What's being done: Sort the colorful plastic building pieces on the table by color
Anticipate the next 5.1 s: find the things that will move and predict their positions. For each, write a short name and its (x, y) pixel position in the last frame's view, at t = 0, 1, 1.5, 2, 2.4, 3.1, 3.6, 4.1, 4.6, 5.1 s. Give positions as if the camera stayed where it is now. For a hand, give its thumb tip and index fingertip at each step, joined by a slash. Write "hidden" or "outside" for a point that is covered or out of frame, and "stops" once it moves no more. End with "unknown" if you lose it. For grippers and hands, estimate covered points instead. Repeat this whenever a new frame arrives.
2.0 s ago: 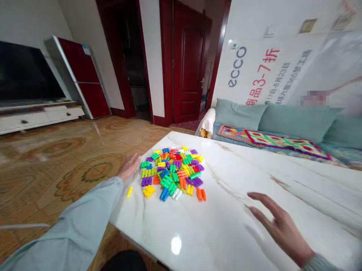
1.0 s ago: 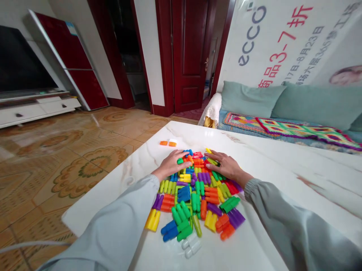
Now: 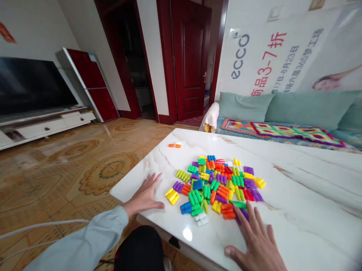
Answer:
pile of colorful building pieces: (213, 186) (213, 186) (227, 191) (226, 194) (225, 195) (223, 181) (216, 185) (216, 184) (217, 188) (216, 185)
left hand: (165, 209)/(161, 175) (189, 154)/(188, 148) (202, 153)/(201, 151) (216, 166)/(212, 156) (208, 240)/(220, 201) (225, 215)/(234, 194) (228, 232)/(238, 211) (249, 269)/(264, 245) (216, 222)/(208, 186) (239, 268)/(232, 211)
right hand: (227, 243)/(235, 208) (273, 224)/(276, 204) (276, 220)/(279, 204) (253, 174)/(249, 171) (255, 238)/(260, 204) (235, 177)/(233, 170) (235, 164)/(236, 162) (251, 194)/(256, 186) (250, 176)/(249, 171) (246, 219)/(258, 199)

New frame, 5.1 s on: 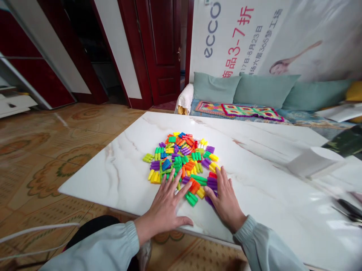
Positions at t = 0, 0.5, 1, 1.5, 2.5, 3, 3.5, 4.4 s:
orange building piece: (194, 186) (193, 192) (194, 191) (190, 188) (190, 188) (189, 186) (212, 166) (231, 157)
left hand: (194, 229)/(192, 185) (185, 236)/(199, 207) (183, 233)/(201, 208) (177, 208)/(164, 174) (165, 179)/(163, 185) (162, 164)/(163, 166) (166, 167)/(167, 169) (167, 167)/(168, 170)
right hand: (204, 189)/(216, 171) (211, 215)/(220, 186) (211, 200)/(225, 179) (193, 208)/(214, 181) (192, 184)/(189, 177) (194, 191)/(185, 178) (212, 163)/(213, 164) (232, 158)/(233, 158)

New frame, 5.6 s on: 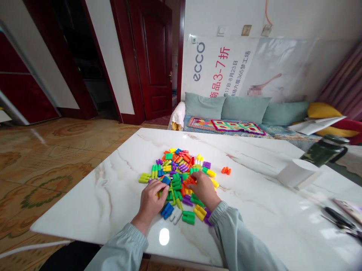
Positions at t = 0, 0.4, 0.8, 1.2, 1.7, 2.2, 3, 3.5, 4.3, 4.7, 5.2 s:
orange building piece: (190, 181) (228, 174) (227, 174) (227, 173) (227, 172) (225, 171) stops
orange building piece: hidden (184, 190) (184, 190) (184, 190) (184, 190) (184, 190) (184, 190) (184, 190) (184, 190) (185, 186) (221, 173)
left hand: (167, 186)/(168, 191) (167, 186)/(168, 190) (168, 187)/(168, 190) (167, 187)/(168, 190) (167, 187)/(168, 190) (167, 187)/(168, 190) (161, 181)/(160, 172) (161, 181)/(160, 173) (165, 187)/(170, 187) stops
right hand: (190, 185)/(191, 181) (231, 173)/(233, 172) (229, 174)/(232, 175) (227, 173)/(230, 174) (226, 173)/(232, 171) (226, 174)/(226, 166) (210, 179)/(210, 170) (203, 169)/(206, 164) (194, 191)/(191, 189) (188, 189)/(189, 189) (225, 177)/(224, 177)

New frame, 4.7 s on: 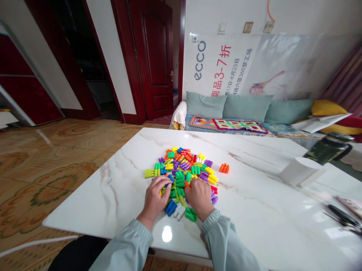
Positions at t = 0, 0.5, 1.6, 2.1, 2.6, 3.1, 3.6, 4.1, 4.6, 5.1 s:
orange building piece: (188, 184) (223, 171) stops
red building piece: hidden hidden hidden hidden (189, 158) (184, 151) (185, 151) (200, 176) (207, 178) (196, 184)
right hand: (190, 187)/(192, 187) (227, 176)/(226, 175) (228, 175)/(228, 174) (228, 174)/(230, 174) (201, 158)/(198, 156) (187, 154)/(184, 149) (187, 151)/(188, 153) (201, 175)/(203, 177) (210, 177)/(209, 178) (201, 183)/(198, 182)

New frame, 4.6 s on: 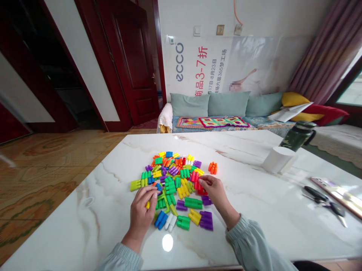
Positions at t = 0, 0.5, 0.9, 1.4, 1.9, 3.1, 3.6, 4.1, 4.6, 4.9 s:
red building piece: (196, 181) (185, 189) stops
orange building piece: hidden hidden (178, 163) (178, 163) (211, 164) (213, 175) stops
right hand: (198, 179)/(198, 180) (191, 186)/(187, 186) (186, 170)/(179, 164) (181, 164)/(176, 163) (213, 165)/(213, 162) (218, 176)/(217, 174) (221, 176)/(222, 174) (200, 194)/(198, 196) (203, 196)/(200, 199) (202, 196)/(199, 199)

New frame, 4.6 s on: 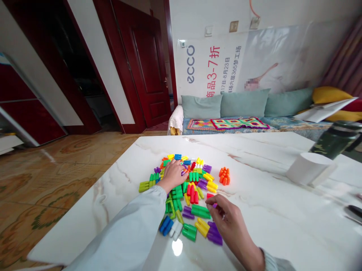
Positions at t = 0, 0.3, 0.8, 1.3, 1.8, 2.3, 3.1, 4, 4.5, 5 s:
small purple building piece: (217, 210) (217, 210) (217, 210) (217, 210) (222, 204) (242, 194) (235, 176) (232, 177) stops
purple building piece: (203, 184) (203, 184) (203, 184) (203, 185) (203, 186) (204, 187) (201, 187) (191, 236) (183, 220) (190, 219)
yellow building piece: (212, 187) (212, 187) (212, 187) (212, 187) (212, 187) (212, 189) (209, 180) (213, 192) (194, 199) (195, 198)
left hand: (186, 173)/(185, 172) (187, 177)/(188, 170) (185, 174)/(190, 169) (204, 184)/(205, 187) (201, 189)/(202, 189) (201, 189)/(206, 183) (202, 188)/(201, 184) (189, 224)/(195, 235) (180, 216)/(183, 224) (189, 222)/(191, 216)
right hand: (210, 205)/(207, 207) (210, 205)/(207, 208) (217, 198)/(214, 198) (226, 205)/(220, 198) (231, 208)/(226, 205) (248, 197)/(241, 191) (243, 179)/(238, 168) (214, 192)/(213, 198) (199, 198)/(199, 193) (187, 225)/(189, 210)

